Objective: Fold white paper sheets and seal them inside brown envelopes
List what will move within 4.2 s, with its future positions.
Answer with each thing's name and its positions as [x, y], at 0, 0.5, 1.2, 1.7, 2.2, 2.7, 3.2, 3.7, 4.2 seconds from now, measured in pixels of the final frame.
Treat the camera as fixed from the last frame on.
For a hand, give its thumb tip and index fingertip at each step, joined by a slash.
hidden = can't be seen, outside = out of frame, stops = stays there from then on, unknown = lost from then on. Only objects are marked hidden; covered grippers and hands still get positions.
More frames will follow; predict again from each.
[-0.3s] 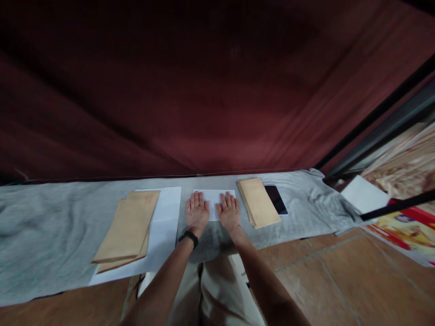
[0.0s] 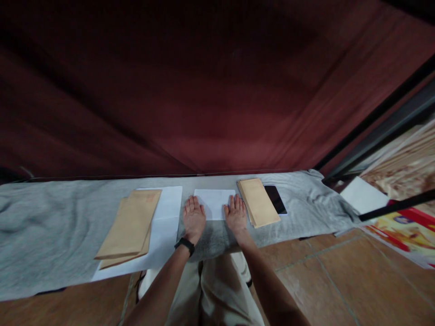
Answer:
folded white paper sheet: [215, 204] [213, 208] [211, 214] stops
left hand: [201, 208]/[195, 198] [195, 216]/[194, 200] [210, 218]/[211, 205] [210, 213]/[207, 203] [206, 215]/[200, 203] [205, 215]/[200, 204] [203, 221]/[194, 208] [214, 218]/[208, 206] [202, 222]/[195, 210]
right hand: [226, 207]/[233, 197] [227, 209]/[231, 199] [215, 220]/[213, 210] [215, 213]/[214, 203] [225, 208]/[230, 198] [217, 218]/[218, 205] [223, 219]/[226, 206] stops

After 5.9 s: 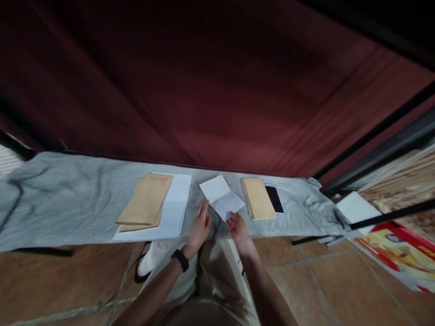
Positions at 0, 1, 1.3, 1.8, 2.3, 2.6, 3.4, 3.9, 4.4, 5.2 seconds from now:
folded white paper sheet: [222, 197] [215, 207] [215, 207] [216, 202] [215, 200] [216, 208] [215, 200] stops
left hand: [207, 217]/[208, 201] [199, 228]/[213, 218] [201, 224]/[210, 219] [203, 211]/[205, 210] [201, 209]/[204, 208] [195, 226]/[208, 219] [201, 203]/[201, 205] [201, 200]/[199, 203] [201, 198]/[198, 200] [201, 197]/[199, 196]
right hand: [232, 210]/[225, 209] [239, 223]/[231, 214] [235, 221]/[228, 214] [230, 211]/[227, 209] [230, 209]/[226, 208] [234, 221]/[225, 217] [229, 204]/[229, 203] [228, 201]/[229, 201] [227, 198]/[231, 196] [227, 196]/[230, 195]

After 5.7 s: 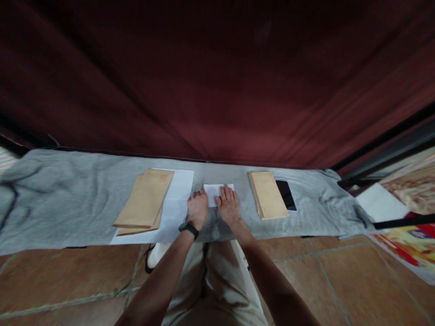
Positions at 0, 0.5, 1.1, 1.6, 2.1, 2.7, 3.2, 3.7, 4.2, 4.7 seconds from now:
folded white paper sheet: [219, 196] [219, 195] [220, 196] [220, 195] [219, 195] [218, 195] [232, 187] [215, 201] stops
left hand: [203, 196]/[202, 193] [224, 197]/[221, 188] [214, 201]/[211, 189] [210, 204]/[210, 190] [213, 201]/[210, 189] [210, 200]/[203, 187] [215, 191]/[208, 185] [202, 201]/[198, 184] [228, 208]/[225, 194] [216, 208]/[214, 195]
right hand: [218, 199]/[221, 189] [221, 202]/[221, 189] [233, 200]/[234, 189] [211, 201]/[209, 190] [227, 201]/[228, 190] [231, 201]/[232, 190] [239, 193]/[233, 188] unknown

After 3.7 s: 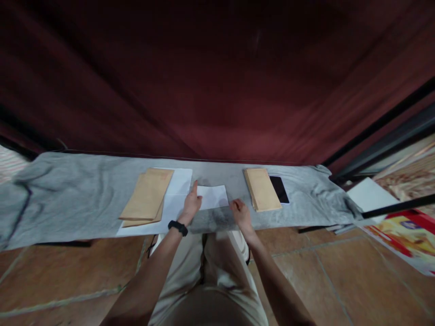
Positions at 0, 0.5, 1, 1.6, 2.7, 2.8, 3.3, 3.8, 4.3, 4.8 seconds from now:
left hand: [201, 197]/[196, 181] [224, 201]/[222, 190] [213, 202]/[211, 191] [208, 204]/[205, 192] [217, 212]/[213, 197] [215, 214]/[210, 197] [208, 218]/[200, 200] [207, 217]/[200, 200] [206, 216]/[200, 199] [202, 207]/[195, 194]

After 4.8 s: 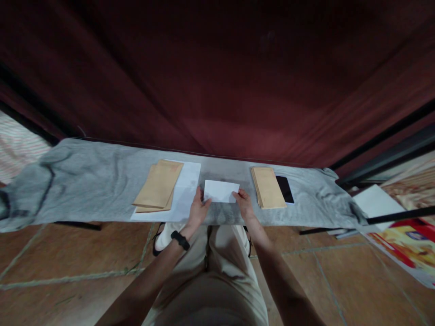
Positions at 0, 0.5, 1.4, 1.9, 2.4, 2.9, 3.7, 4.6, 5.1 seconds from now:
left hand: [210, 199]/[203, 187] [209, 198]/[210, 199] [226, 210]/[227, 196] [227, 213]/[225, 197] [227, 213]/[225, 197] [226, 202]/[225, 191] [217, 197]/[214, 185] [220, 198]/[214, 185] [216, 198]/[210, 186]
right hand: [233, 190]/[232, 194] [236, 196]/[235, 197] [234, 197]/[232, 189] [225, 203]/[225, 193] [231, 203]/[233, 192] [231, 203]/[232, 192] [229, 200]/[230, 190] stops

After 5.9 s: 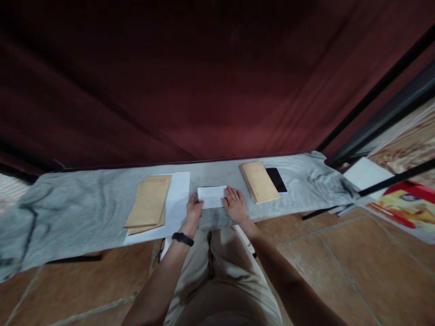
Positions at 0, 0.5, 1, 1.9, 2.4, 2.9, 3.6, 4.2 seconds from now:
folded white paper sheet: [212, 197] [217, 183] [219, 195] [216, 196] stops
left hand: [203, 201]/[199, 193] [204, 193]/[203, 191] [208, 202]/[208, 193] [203, 193]/[201, 182] [204, 195]/[208, 185] [218, 202]/[216, 191] [216, 203]/[216, 191] [218, 205]/[217, 194]
right hand: [224, 200]/[225, 190] [226, 195]/[221, 191] [229, 195]/[231, 194] [233, 200]/[233, 197] [215, 202]/[215, 192] [221, 201]/[218, 191] [218, 197]/[216, 190] [221, 198]/[220, 189]

